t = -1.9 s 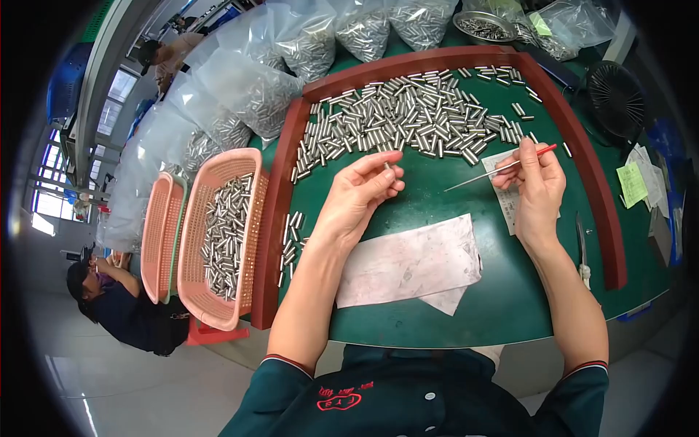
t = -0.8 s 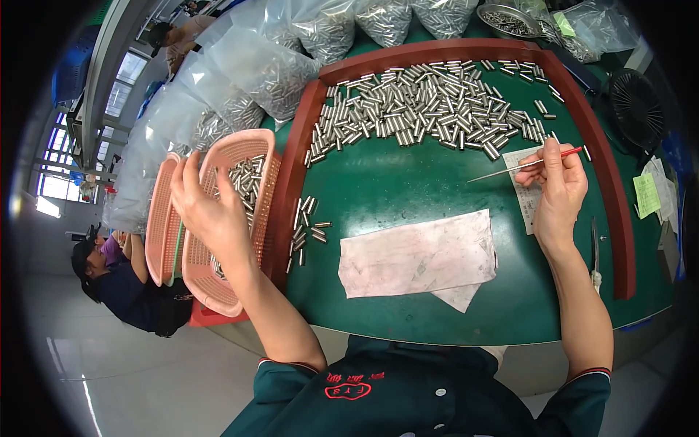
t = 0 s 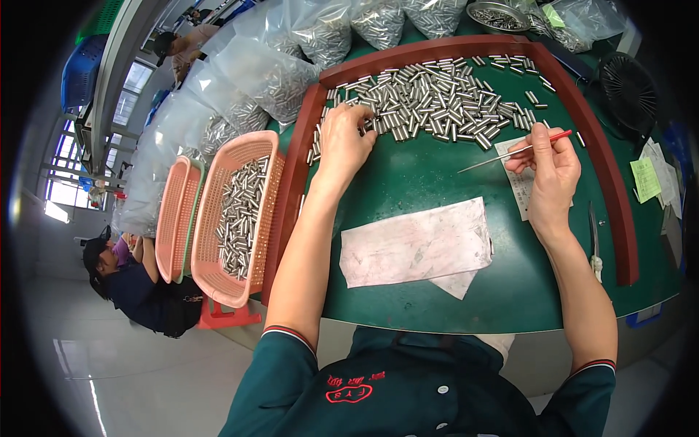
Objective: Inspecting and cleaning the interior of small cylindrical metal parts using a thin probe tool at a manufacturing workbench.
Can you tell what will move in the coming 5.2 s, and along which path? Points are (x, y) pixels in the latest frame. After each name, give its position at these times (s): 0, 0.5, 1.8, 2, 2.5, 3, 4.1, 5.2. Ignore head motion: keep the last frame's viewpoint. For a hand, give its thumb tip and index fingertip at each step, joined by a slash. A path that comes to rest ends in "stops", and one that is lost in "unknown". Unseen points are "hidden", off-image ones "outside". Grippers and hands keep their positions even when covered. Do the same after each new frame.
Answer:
thin metal probe with red handle: (516, 152) hidden (464, 209) (460, 215) (439, 227) (457, 219) (475, 212) (506, 173)
left hand: (368, 134)/(365, 119) (356, 130)/(352, 115) (404, 193)/(411, 183) (411, 195)/(415, 184) (409, 181)/(403, 178) (409, 179)/(420, 183) (410, 181)/(416, 177) (410, 189)/(418, 191)

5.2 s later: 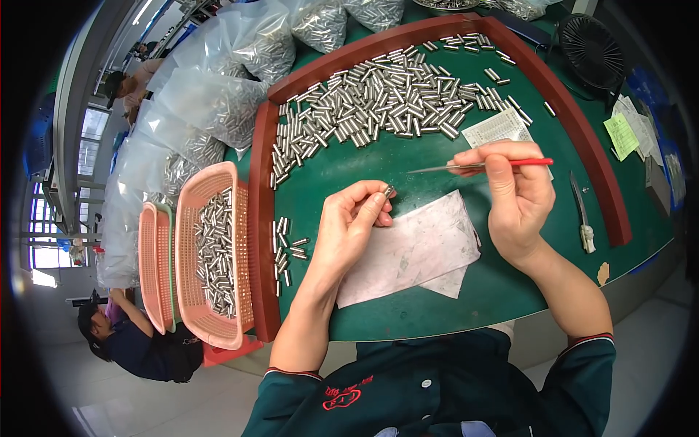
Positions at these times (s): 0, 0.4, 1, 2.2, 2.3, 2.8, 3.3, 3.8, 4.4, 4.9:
thin metal probe with red handle: (481, 165) (461, 180) (449, 206) (456, 213) (445, 209) (457, 203) (489, 166) (501, 127) (500, 148) (488, 163)
small metal cylinder: (389, 192) (391, 194) (394, 195) (393, 196) (391, 195) (398, 194) (389, 194) (419, 229) (458, 277) (311, 363)
left hand: (381, 195)/(389, 195) (383, 196)/(391, 196) (387, 199)/(392, 198) (391, 203)/(387, 194) (388, 202)/(384, 193) (393, 202)/(389, 196) (385, 200)/(385, 191) (450, 252)/(456, 241) (458, 275)/(457, 263) (294, 355)/(315, 356)
right hand: (485, 157)/(477, 154) (459, 172)/(456, 170) (428, 215)/(443, 201) (426, 226)/(447, 208) (423, 218)/(441, 205) (434, 207)/(454, 198) (472, 158)/(489, 159) (494, 125)/(511, 134) (488, 142)/(512, 152) (497, 148)/(489, 140)

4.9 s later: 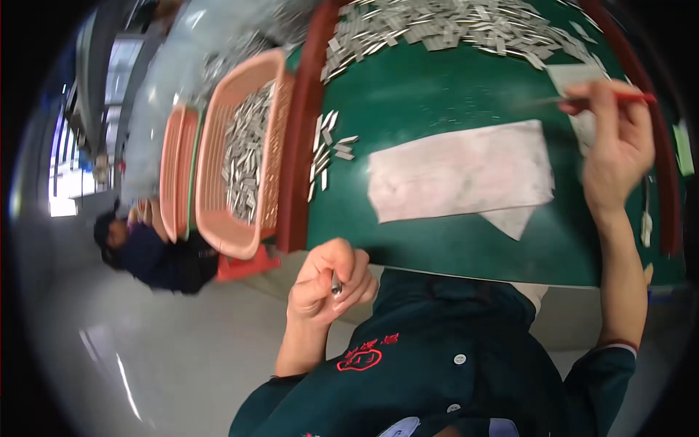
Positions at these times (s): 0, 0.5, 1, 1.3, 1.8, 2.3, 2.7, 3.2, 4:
small metal cylinder: (335, 285) (349, 273) (354, 270) (354, 273) (342, 304) (443, 72) (429, 85) (427, 88) (382, 66)
left hand: (317, 271)/(342, 276) (337, 272)/(351, 274) (344, 267)/(354, 273) (344, 269)/(356, 276) (338, 300)/(341, 294) (448, 80)/(464, 68) (425, 82)/(435, 74) (419, 78)/(438, 75) (370, 60)/(394, 56)
right hand: (596, 87)/(588, 77) (614, 92)/(601, 87) (611, 84)/(599, 83) unknown

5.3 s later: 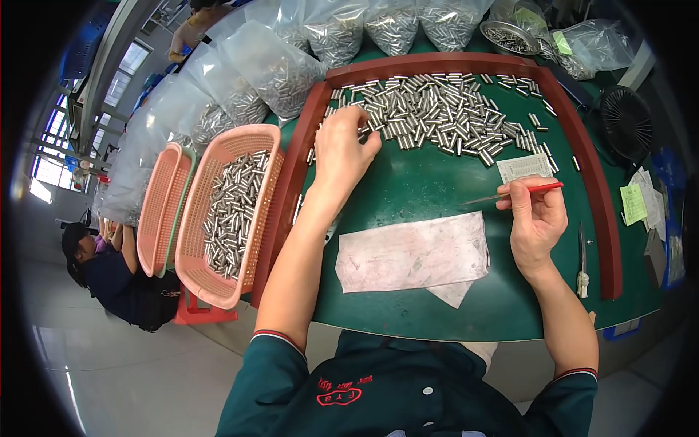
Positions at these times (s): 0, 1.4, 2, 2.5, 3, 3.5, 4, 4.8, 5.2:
thin metal probe with red handle: (513, 193) (486, 227) (482, 226) (473, 230) (477, 224) (474, 233) (467, 229) (479, 237) (465, 237)
small metal cylinder: hidden (428, 196) (433, 200) (423, 191) (425, 193) (439, 197) (417, 180) (440, 204) (412, 176)
left hand: (370, 137)/(363, 125) (423, 200)/(417, 196) (429, 208)/(423, 204) (419, 198)/(415, 197) (421, 198)/(417, 195) (429, 203)/(426, 201) (406, 178)/(407, 181) (432, 204)/(430, 201) (404, 177)/(403, 176)
right hand: (509, 185)/(514, 186) (472, 236)/(486, 223) (461, 230)/(478, 219) (463, 239)/(470, 230) (471, 224)/(475, 220) (456, 238)/(475, 225) (467, 243)/(467, 238) (454, 243)/(475, 230) (458, 257)/(460, 238)

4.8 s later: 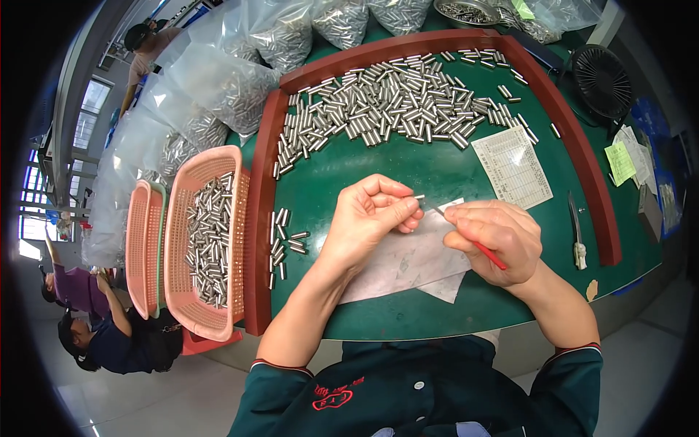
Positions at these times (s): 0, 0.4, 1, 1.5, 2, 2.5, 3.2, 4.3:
thin metal probe with red handle: (463, 232) (448, 234) (455, 226) (456, 227) (466, 200) (476, 208) (472, 206) (467, 213)
small metal cylinder: (417, 198) (382, 173) (390, 181) (400, 189) (401, 177) (413, 181) (391, 181) hidden
left hand: (408, 200)/(406, 196) (374, 176)/(373, 175) (380, 181)/(385, 176) (391, 189)/(393, 182) (392, 182)/(394, 176) (402, 185)/(404, 183) (379, 181)/(383, 176) unknown
right hand: (437, 241)/(458, 225) (444, 256)/(442, 236) (447, 242)/(452, 232) (441, 237)/(453, 225) (472, 208)/(467, 199) (482, 224)/(482, 208) (467, 210)/(477, 201) (453, 222)/(466, 214)

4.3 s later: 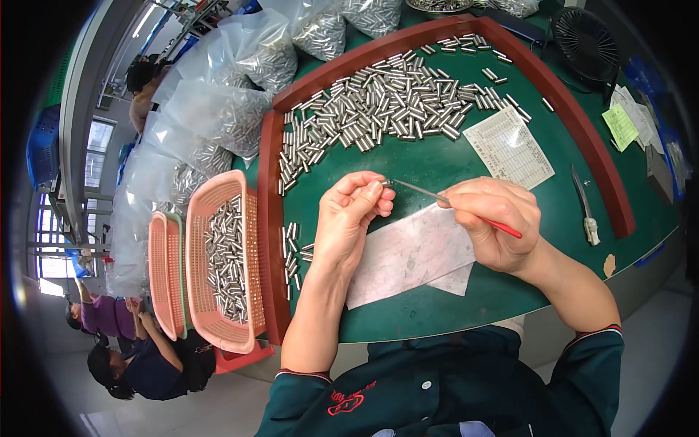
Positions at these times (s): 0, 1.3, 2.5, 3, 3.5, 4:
thin metal probe with red handle: (457, 203) (467, 188) (465, 185) (460, 179) (469, 178) (462, 173)
small metal cylinder: hidden hidden (342, 176) (345, 178) (340, 249) (314, 277)
right hand: (444, 214)/(455, 205) (456, 188)/(461, 183) (462, 186)/(461, 179) (461, 179)/(459, 174) (483, 184)/(469, 174) (478, 175)/(465, 162)

